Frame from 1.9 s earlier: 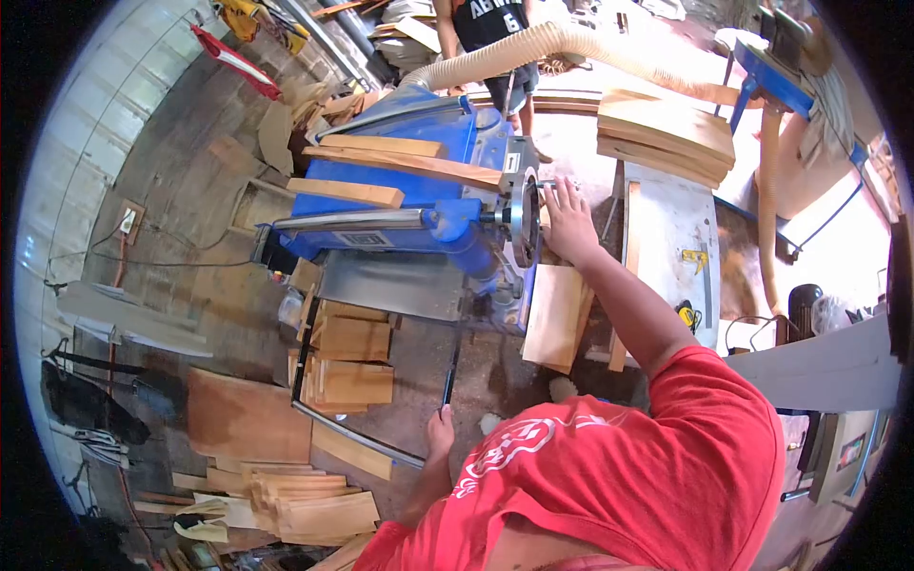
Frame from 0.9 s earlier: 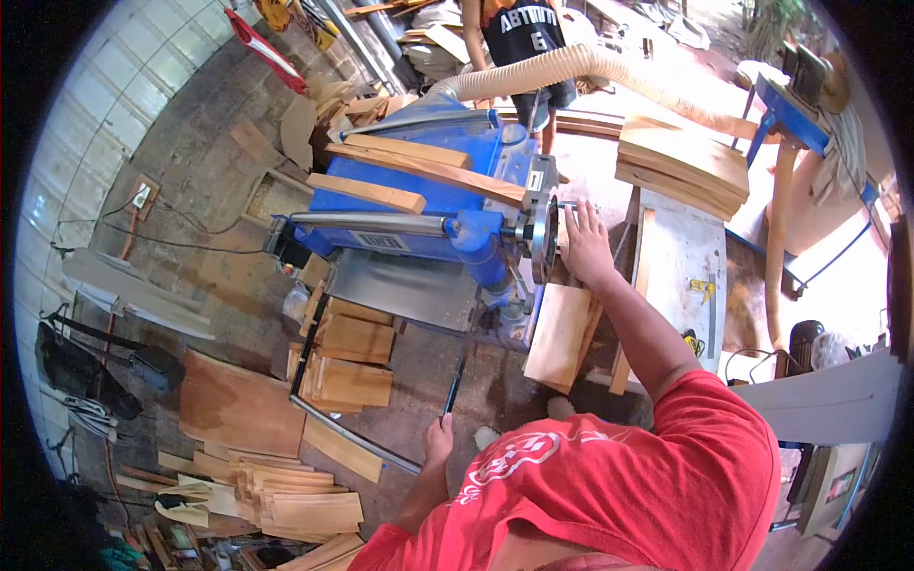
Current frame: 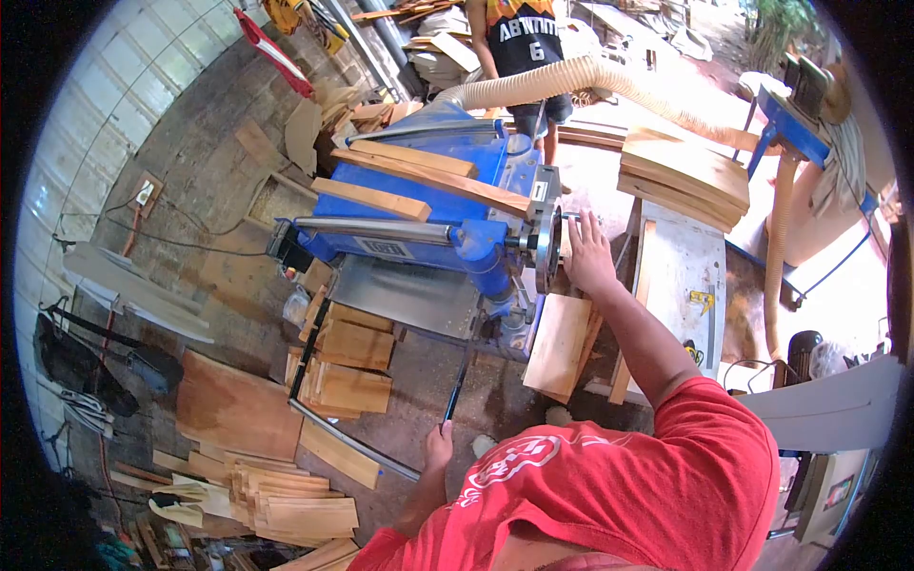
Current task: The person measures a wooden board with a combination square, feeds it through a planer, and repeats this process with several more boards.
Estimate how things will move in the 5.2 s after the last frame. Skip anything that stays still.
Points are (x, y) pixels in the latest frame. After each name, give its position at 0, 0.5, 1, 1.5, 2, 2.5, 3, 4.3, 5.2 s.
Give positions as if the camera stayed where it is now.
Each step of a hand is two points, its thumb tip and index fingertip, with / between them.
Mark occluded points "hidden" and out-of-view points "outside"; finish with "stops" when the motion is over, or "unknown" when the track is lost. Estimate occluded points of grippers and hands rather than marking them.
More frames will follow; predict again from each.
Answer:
long wooden board: hidden hidden hidden hidden hidden (379, 88) (379, 88) (273, 369) (353, 376)
left hand: (448, 422)/(447, 431) (448, 421)/(446, 429) (448, 421)/(446, 430) (448, 422)/(444, 428) (450, 423)/(447, 430) (448, 423)/(446, 428) (449, 422)/(445, 429) (348, 448)/(344, 432) (389, 409)/(376, 390)
right hand: (569, 258)/(573, 218) (570, 256)/(573, 218) (553, 173)/(555, 154) (516, 151)/(519, 132) (580, 244)/(580, 237) (559, 216)/(564, 199) (454, 128)/(460, 130) (374, 410)/(377, 395) (415, 406)/(423, 393)

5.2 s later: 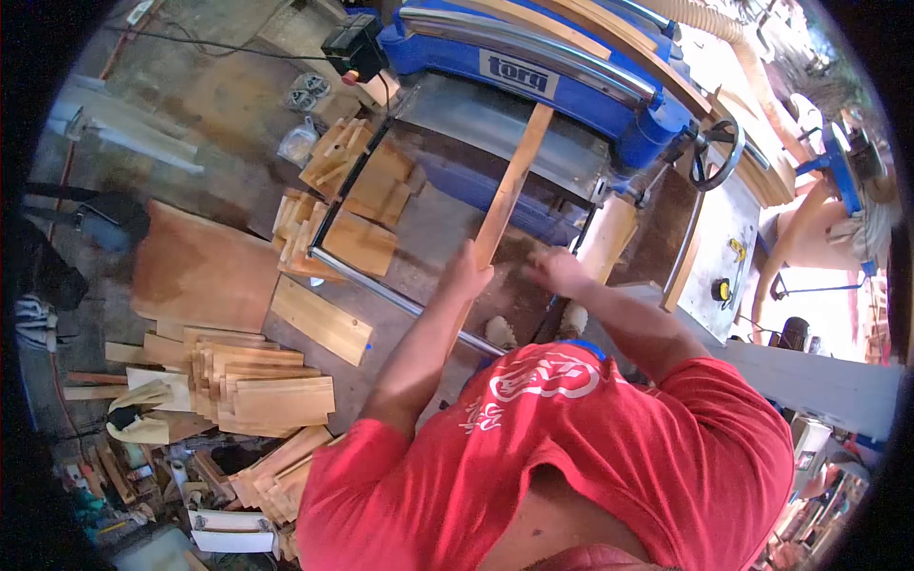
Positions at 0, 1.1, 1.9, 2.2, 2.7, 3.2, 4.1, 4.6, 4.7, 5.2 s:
long wooden board: (501, 214) (523, 141) (544, 150) (540, 154) (525, 145) stops
left hand: (490, 268)/(469, 242) (511, 219)/(485, 185) (499, 258)/(494, 219) (496, 261)/(494, 225) (462, 289)/(455, 265) (442, 302)/(435, 300) stops
right hand: (527, 268)/(532, 254) (529, 280)/(539, 272) stops

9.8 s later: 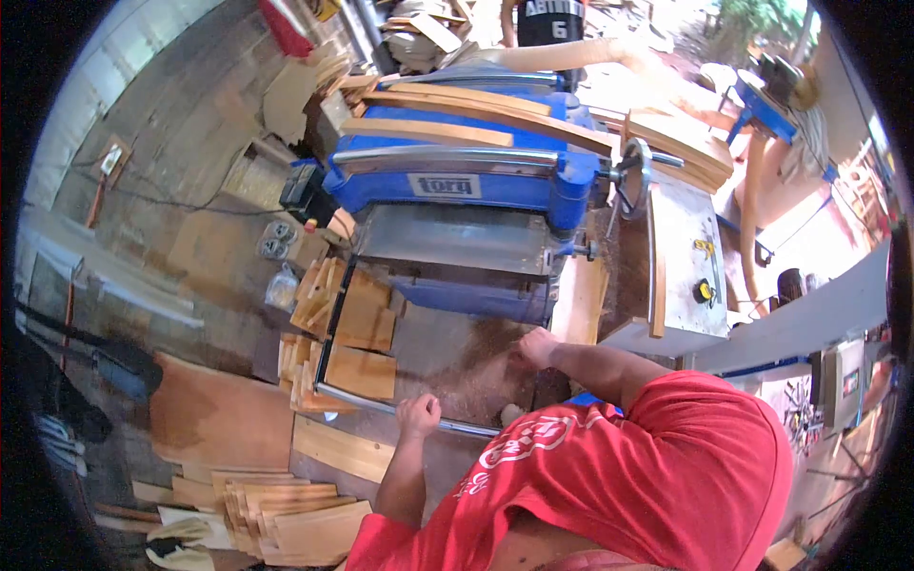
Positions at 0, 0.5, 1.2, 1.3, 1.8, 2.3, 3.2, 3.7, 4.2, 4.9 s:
long wooden board: (489, 219) (489, 219) (489, 219) (489, 219) (489, 219) (489, 219) (627, 93) (594, 101) (617, 182) (642, 283)
left hand: (437, 401)/(433, 402) (446, 377)/(446, 377) (587, 159)/(586, 140) (588, 141)/(585, 126) (578, 138)/(566, 144) (521, 39)/(534, 54) (679, 100)/(673, 103) (715, 177)/(710, 169) (712, 224)/(697, 214) (670, 266)/(659, 260)
right hand: (513, 363)/(519, 355) (556, 357)/(552, 355) (652, 310)/(650, 310) (652, 310)/(650, 310) (684, 211)/(678, 213) (701, 145)/(693, 141) (751, 239)/(745, 236) (701, 258)/(701, 227) (690, 302)/(703, 280) (674, 295)/(676, 290)

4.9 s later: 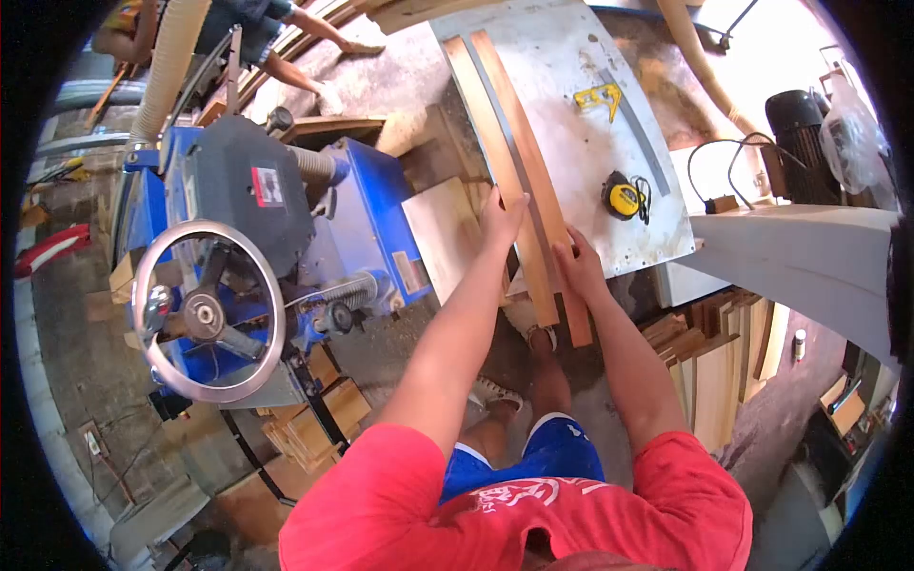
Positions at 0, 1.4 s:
right hand: (555, 247)/(563, 226) (568, 302)/(571, 271)

